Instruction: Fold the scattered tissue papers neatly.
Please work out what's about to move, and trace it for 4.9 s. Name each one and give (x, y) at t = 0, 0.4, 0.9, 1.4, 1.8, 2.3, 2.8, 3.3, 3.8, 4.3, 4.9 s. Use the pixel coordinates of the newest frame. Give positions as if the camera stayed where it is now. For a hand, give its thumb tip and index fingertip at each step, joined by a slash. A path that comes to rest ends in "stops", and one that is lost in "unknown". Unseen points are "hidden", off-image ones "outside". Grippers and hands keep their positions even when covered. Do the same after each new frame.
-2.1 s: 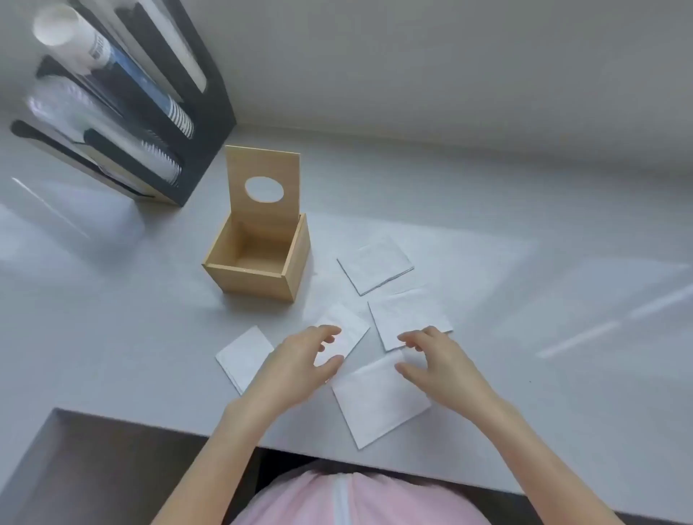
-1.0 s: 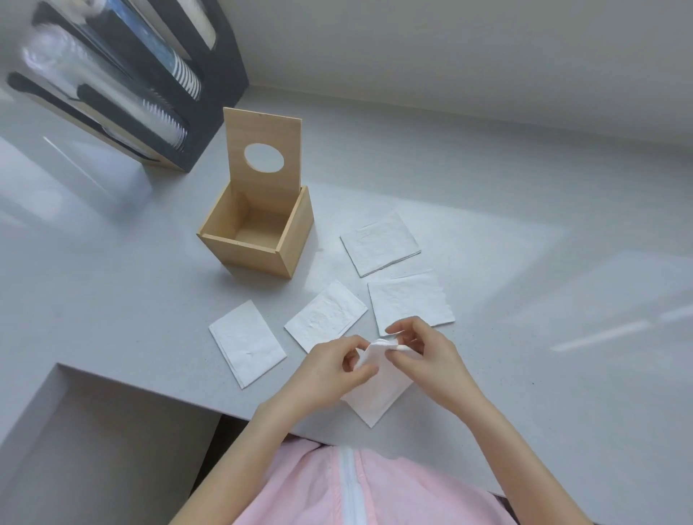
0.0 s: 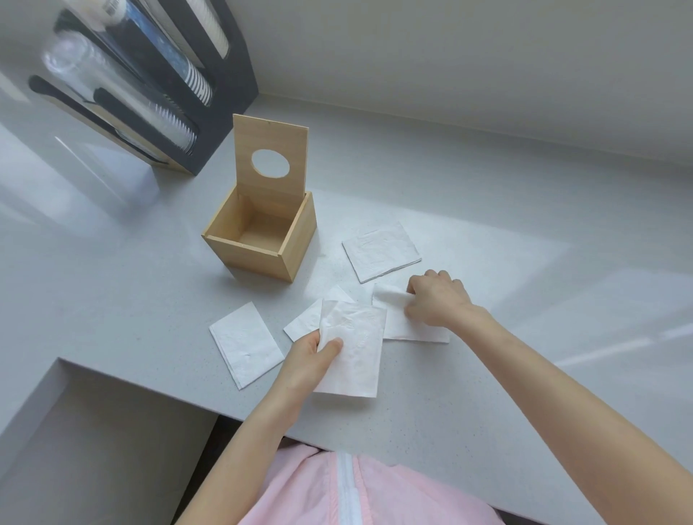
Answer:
white folded tissue: (412, 314) (405, 319) (368, 337) (364, 344) (346, 348) (279, 330) (264, 330) (262, 328) hidden hidden hidden
white folded tissue: (314, 316) (314, 316) (314, 316) (314, 316) (314, 316) (314, 316) (298, 319) (246, 288) (213, 321) (196, 327) (153, 326)
left hand: (339, 335)/(351, 333) (332, 338)/(349, 335) (347, 328)/(375, 324) (344, 331)/(371, 332) (327, 336)/(348, 334) (265, 318)/(284, 316) (250, 318)/(267, 314) (249, 316)/(269, 313) (243, 315)/(266, 316) (235, 327)/(250, 322) (188, 324)/(200, 317)
right hand: (416, 300)/(412, 288) (420, 307)/(418, 308) (380, 332)/(377, 326) (374, 341)/(372, 333) (356, 334)/(354, 333) (336, 313)/(358, 291) (342, 312)/(345, 298) (317, 277)/(307, 273) (273, 311)/(269, 301) (254, 308)/(254, 307) (253, 333)/(271, 316)

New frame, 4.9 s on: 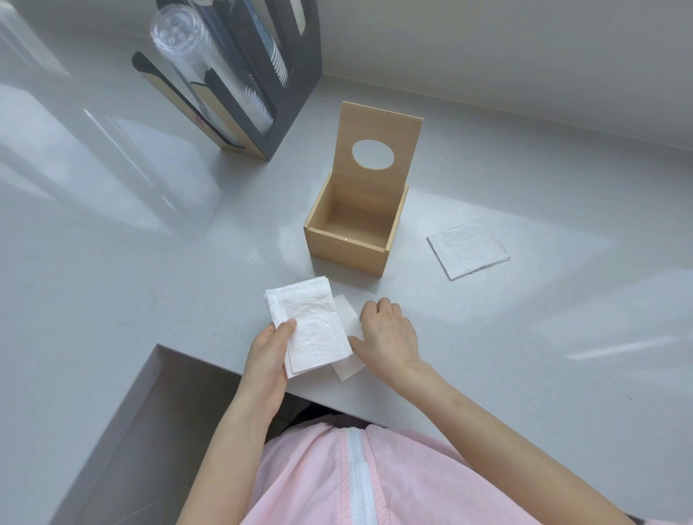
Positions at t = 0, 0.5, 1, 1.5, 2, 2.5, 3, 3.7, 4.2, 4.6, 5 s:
white folded tissue: (313, 325) (313, 325) (340, 327) hidden hidden hidden hidden hidden hidden hidden hidden
white folded tissue: (349, 338) (351, 336) (383, 291) (356, 326) (378, 325) (410, 304) (416, 307) (410, 308) hidden hidden hidden
white folded tissue: (468, 249) (468, 249) (468, 249) (468, 249) (468, 249) (468, 249) (468, 249) (481, 258) (410, 308) (397, 314) (388, 313)
left hand: (297, 317)/(311, 311) (297, 319)/(310, 310) (322, 318)/(340, 314) (334, 312)/(358, 311) (368, 318)/(381, 313) (404, 296)/(416, 292) (411, 296)/(419, 293) (403, 297)/(414, 293) (406, 305)/(414, 299) (374, 291)/(401, 295) (379, 304)/(393, 303)
right hand: (352, 327)/(366, 310) (360, 330)/(360, 322) (395, 287)/(387, 281) (367, 319)/(367, 316) (389, 317)/(388, 314) (482, 258)/(483, 249) (476, 256)/(464, 226) (490, 258)/(494, 269) (416, 307)/(409, 290) (415, 304)/(410, 318) (405, 301)/(404, 317)

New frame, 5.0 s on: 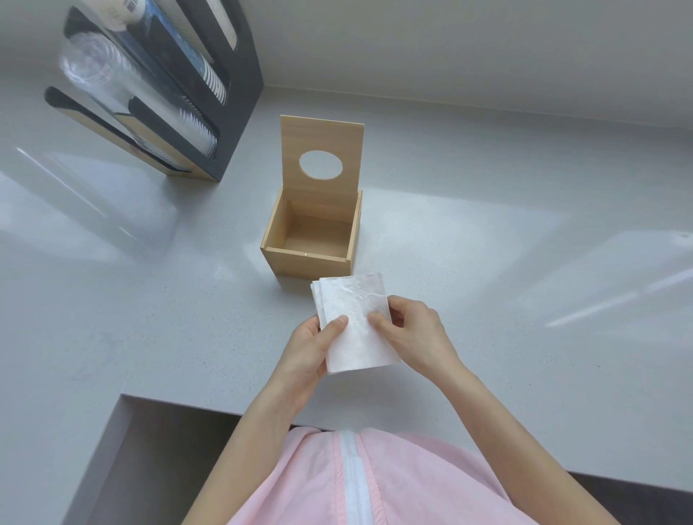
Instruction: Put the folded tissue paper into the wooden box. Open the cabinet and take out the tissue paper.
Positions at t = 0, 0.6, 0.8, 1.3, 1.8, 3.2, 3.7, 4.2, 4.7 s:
white folded tissue: (357, 323) (304, 294) (295, 287) (308, 262) (316, 225) (319, 240) stops
left hand: (347, 315)/(362, 312) (293, 291)/(310, 282) (282, 283)/(297, 273) (275, 233)/(270, 233) (284, 202)/(281, 200) (305, 236)/(287, 247) (295, 231)/(303, 227) (276, 275)/(269, 233) (306, 405)/(282, 347)
right hand: (373, 309)/(375, 323) (319, 305)/(322, 297) (310, 307)/(307, 300) (339, 252)/(341, 240) (352, 211)/(349, 206) (329, 240)/(342, 256) (318, 236)/(320, 231) (329, 287)/(339, 237) (379, 408)/(385, 346)

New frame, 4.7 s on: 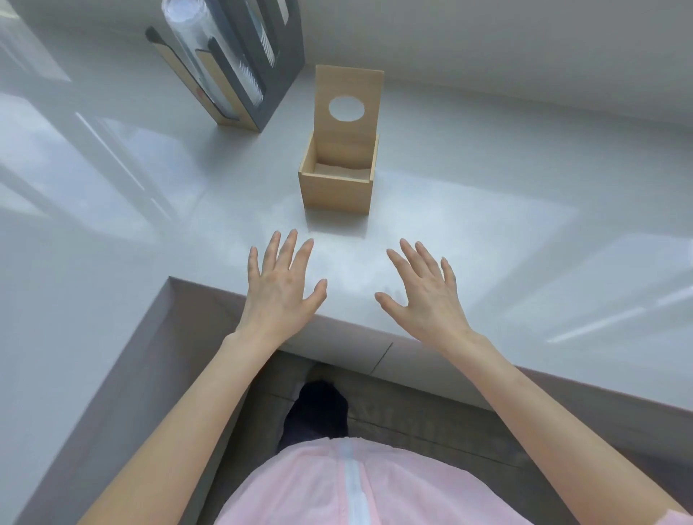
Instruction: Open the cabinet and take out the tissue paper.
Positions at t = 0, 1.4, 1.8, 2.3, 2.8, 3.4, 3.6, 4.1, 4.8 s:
white cabinet door: (309, 339) (309, 339) (309, 339) (296, 345) (270, 375) (226, 407) (217, 409) (207, 415) (213, 410)
left hand: (323, 276)/(307, 237) (334, 385)/(325, 357) (341, 366)/(333, 338) (347, 362)/(334, 337) (315, 406)/(306, 389) (236, 473)/(235, 449) (214, 486)/(215, 445) (180, 497)/(185, 444) (227, 449)/(223, 413)
right hand: (381, 290)/(390, 246) (364, 400)/(373, 357) (378, 391)/(386, 352) (384, 386)/(380, 347) (348, 450)/(338, 419) outside/(240, 497) outside/(216, 495) outside/(184, 508) (259, 460)/(267, 412)

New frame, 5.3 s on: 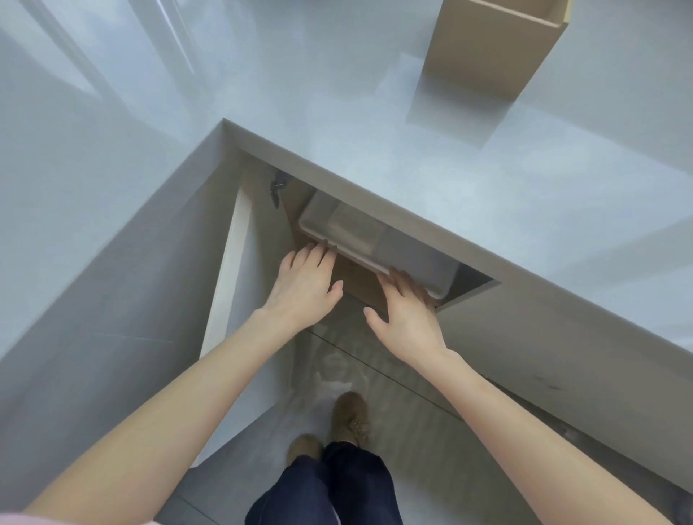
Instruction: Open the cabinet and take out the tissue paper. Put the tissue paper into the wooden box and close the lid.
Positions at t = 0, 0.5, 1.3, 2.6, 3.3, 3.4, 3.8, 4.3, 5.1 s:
thick stack of white tissues: (355, 229) (355, 229) (358, 223) (371, 264) (357, 276) (359, 266) (397, 131) outside outside
left hand: (340, 277)/(333, 239) (340, 259)/(332, 234) (349, 222)/(327, 213) (347, 246)/(355, 253) (340, 272)/(355, 255) (341, 262)/(355, 243) (365, 127)/(403, 115) outside outside
right hand: (366, 302)/(379, 265) (371, 275)/(383, 253) (368, 231)/(379, 235) (380, 279)/(376, 261) (384, 288)/(389, 253) (392, 272)/(394, 243) (482, 135)/(476, 96) outside outside

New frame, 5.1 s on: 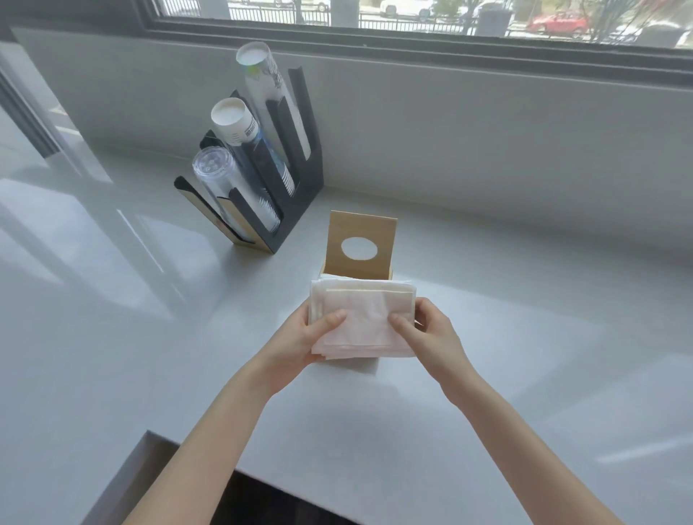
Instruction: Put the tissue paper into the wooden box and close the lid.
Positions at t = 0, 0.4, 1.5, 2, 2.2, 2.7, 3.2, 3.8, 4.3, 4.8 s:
thick stack of white tissues: (363, 317) (357, 296) (349, 298) (352, 306) (351, 307) (352, 305) (352, 312) (350, 309) stops
left hand: (350, 308)/(355, 291) (342, 286)/(350, 277) (330, 279)/(326, 280) (331, 295)/(332, 294) (333, 293)/(334, 285) (311, 326)/(321, 305) (331, 309)/(328, 304) (337, 286)/(350, 282) (339, 220)/(347, 199) (348, 214)/(351, 209)
right hand: (391, 313)/(390, 311) (386, 289)/(383, 289) (382, 292)/(381, 285) (384, 304)/(376, 303) (381, 302)/(370, 299) (386, 281)/(384, 284) (381, 311)/(373, 317) (366, 292)/(360, 296) (387, 232)/(388, 210) (385, 229)/(382, 218)

